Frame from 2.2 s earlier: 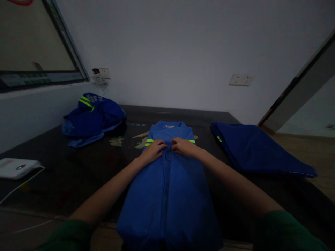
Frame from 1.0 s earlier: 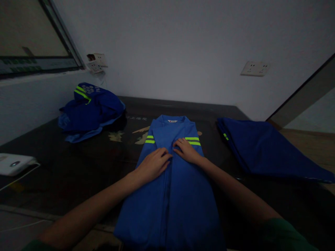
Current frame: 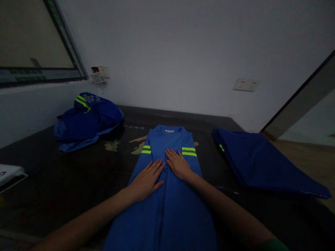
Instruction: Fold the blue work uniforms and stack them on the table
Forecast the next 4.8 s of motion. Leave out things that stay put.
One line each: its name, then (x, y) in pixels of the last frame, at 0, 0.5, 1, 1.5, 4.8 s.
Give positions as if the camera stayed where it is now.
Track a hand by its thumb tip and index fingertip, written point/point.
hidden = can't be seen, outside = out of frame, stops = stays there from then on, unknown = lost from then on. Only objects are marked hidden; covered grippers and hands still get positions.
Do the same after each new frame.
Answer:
light blue work shirt with double neon stripes: (165, 187) (166, 191) (165, 196) (164, 211) (172, 177)
left hand: (163, 181)/(166, 165) (164, 184)/(165, 166) (159, 201)/(165, 186) outside (149, 146)/(149, 142)
right hand: (167, 161)/(164, 152) (168, 159)/(165, 150) (168, 180)/(165, 170) outside (201, 153)/(200, 144)

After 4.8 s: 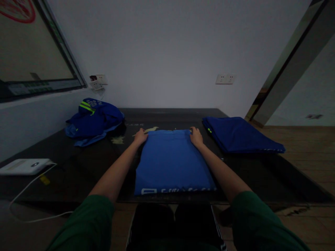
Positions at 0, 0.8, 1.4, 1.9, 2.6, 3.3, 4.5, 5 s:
light blue work shirt with double neon stripes: (172, 159) (171, 159) (172, 158) (171, 161) (172, 162) (172, 167) (171, 162) (176, 157)
left hand: (150, 134)/(150, 131) (160, 144)/(155, 137) (164, 172)/(167, 160) (174, 194)/(178, 174) (142, 157)/(140, 151) (151, 150)/(149, 145) (143, 149)/(146, 152) (159, 150)/(152, 144)
right hand: (192, 134)/(191, 128) (182, 139)/(187, 135) (186, 163)/(187, 153) (180, 181)/(177, 166) (196, 151)/(194, 146) (192, 142)/(190, 139) (197, 149)/(194, 148) (198, 140)/(193, 134)

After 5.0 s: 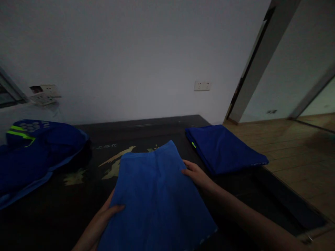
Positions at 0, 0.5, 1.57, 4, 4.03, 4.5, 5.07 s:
light blue work shirt with double neon stripes: (155, 197) (214, 139) (218, 149) (186, 156) stops
dark blue work shirt with reflective band: (38, 152) (38, 152) (38, 152) (53, 119) (68, 120) (139, 177) (134, 178)
left hand: (126, 202)/(120, 184) (193, 133)/(186, 117) (194, 138)/(192, 129) unknown
right hand: (181, 172)/(174, 162) (232, 123)/(224, 118) (236, 138)/(233, 135) unknown

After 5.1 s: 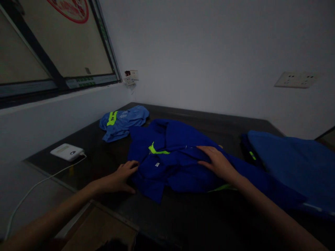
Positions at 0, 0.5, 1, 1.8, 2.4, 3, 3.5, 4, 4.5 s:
dark blue work shirt with reflective band: (181, 159) (187, 163) (194, 183) (193, 181) (209, 146) (198, 76) (205, 120) (189, 172) (183, 178)
left hand: (132, 188)/(142, 170) (128, 145)/(134, 140) (171, 136)/(169, 140) (162, 144)/(159, 146) (145, 6)/(144, 32) unknown
right hand: (201, 160)/(197, 150) (261, 163)/(261, 161) (250, 166)/(253, 169) (240, 161)/(243, 167) outside unknown

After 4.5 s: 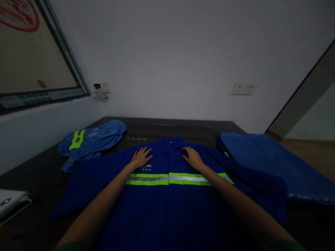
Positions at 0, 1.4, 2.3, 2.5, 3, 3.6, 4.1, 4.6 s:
dark blue work shirt with reflective band: (169, 195) (168, 189) stops
left hand: (153, 154)/(151, 148) (165, 145)/(163, 140) (162, 136)/(162, 135) (162, 136)/(162, 135) (162, 136)/(162, 136) (162, 137)/(163, 135) (165, 135)/(167, 134) (184, 146)/(184, 140)
right hand: (184, 154)/(183, 148) (180, 145)/(178, 141) (182, 134)/(180, 134) (184, 134)/(182, 135) (183, 136)/(181, 136) (183, 136)/(180, 136) (185, 132)/(184, 133) (187, 146)/(185, 141)

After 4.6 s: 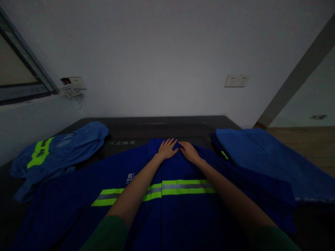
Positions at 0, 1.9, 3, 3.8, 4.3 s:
left hand: (178, 149)/(177, 141) (182, 146)/(181, 139) (173, 144)/(175, 139) (178, 146)/(176, 140) (177, 146)/(175, 140)

